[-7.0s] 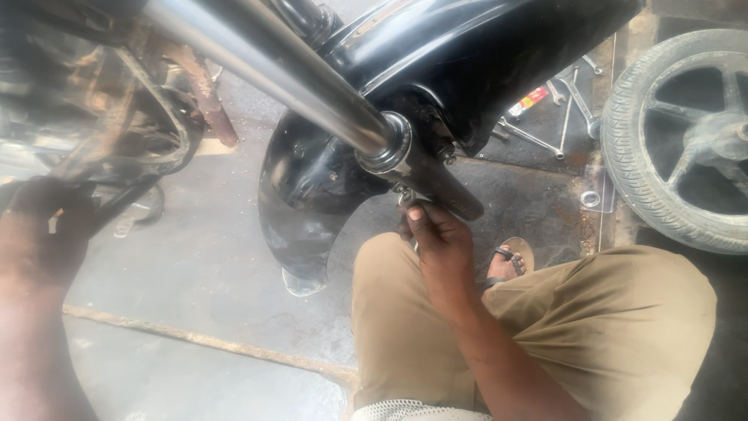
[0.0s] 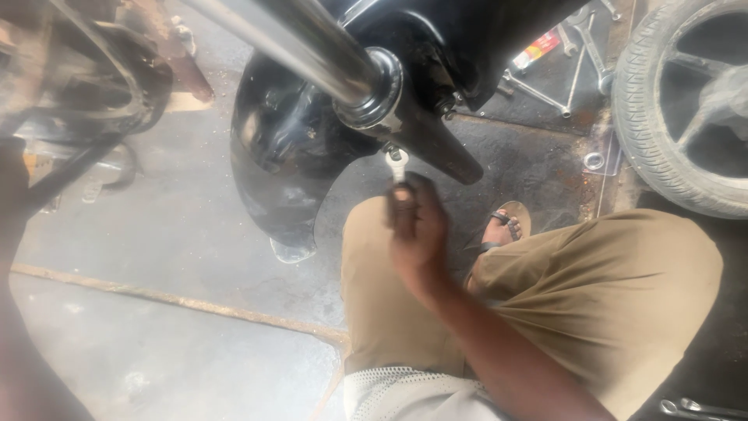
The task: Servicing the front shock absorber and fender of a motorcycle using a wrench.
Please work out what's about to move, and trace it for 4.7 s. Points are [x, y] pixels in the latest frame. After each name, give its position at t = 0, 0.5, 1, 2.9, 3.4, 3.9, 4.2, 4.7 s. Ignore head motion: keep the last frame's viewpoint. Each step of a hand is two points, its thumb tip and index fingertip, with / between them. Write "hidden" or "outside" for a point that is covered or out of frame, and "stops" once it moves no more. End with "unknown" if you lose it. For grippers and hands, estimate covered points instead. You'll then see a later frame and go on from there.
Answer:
small silver open-ended wrench: [400, 185] [469, 211] [397, 203] hidden [443, 188] [433, 190] [421, 203] [353, 285]
right hand: [397, 193]/[387, 188] [486, 198]/[438, 189] [399, 205]/[391, 203] unknown

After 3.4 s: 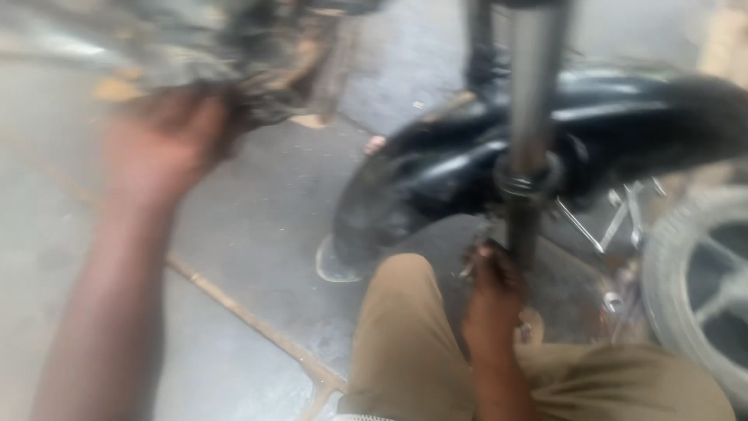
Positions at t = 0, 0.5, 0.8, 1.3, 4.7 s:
small silver open-ended wrench: [482, 248] [475, 246] [463, 252] [421, 288] [460, 255]
left hand: [235, 113]/[224, 103] [199, 122]/[192, 125] [195, 123]/[192, 127] [187, 132]/[189, 129] unknown
right hand: [486, 253]/[477, 249] [480, 246]/[470, 242] [472, 249]/[463, 244] [448, 261]/[426, 254] [461, 264]/[452, 259]

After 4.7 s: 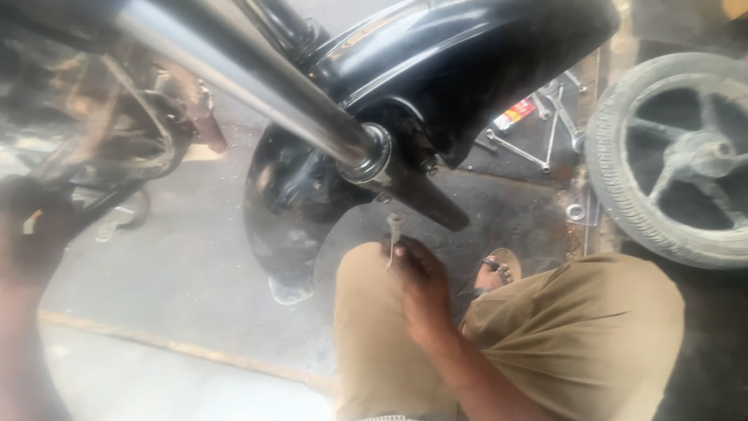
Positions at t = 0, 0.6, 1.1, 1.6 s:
small silver open-ended wrench: [393, 241] [368, 235] [379, 235] [368, 237]
right hand: [395, 250]/[387, 247] [371, 239]/[361, 236] [381, 248]/[369, 239] [374, 246]/[362, 250]

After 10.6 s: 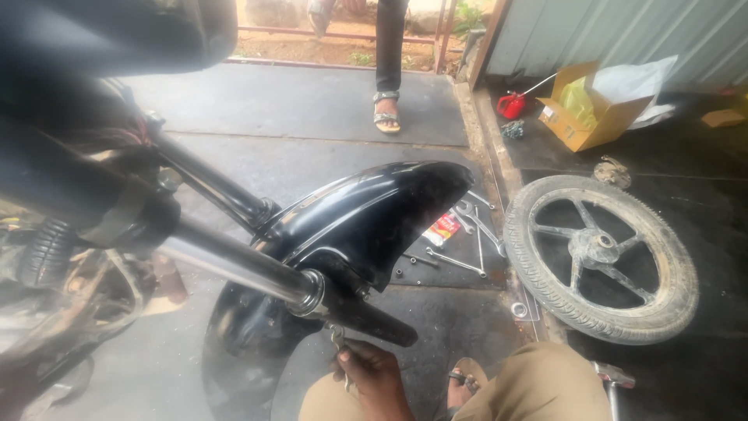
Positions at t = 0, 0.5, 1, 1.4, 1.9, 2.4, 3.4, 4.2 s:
small silver open-ended wrench: [342, 357] [321, 347] [340, 323] [318, 344] [335, 329] [345, 333] [340, 325] [324, 332]
right hand: [342, 354]/[336, 349] [331, 337]/[318, 334] [343, 320]/[335, 318] [337, 324]/[322, 326] [340, 321]/[328, 322] [341, 324]/[329, 325] [342, 320]/[331, 317] [338, 317]/[324, 322]

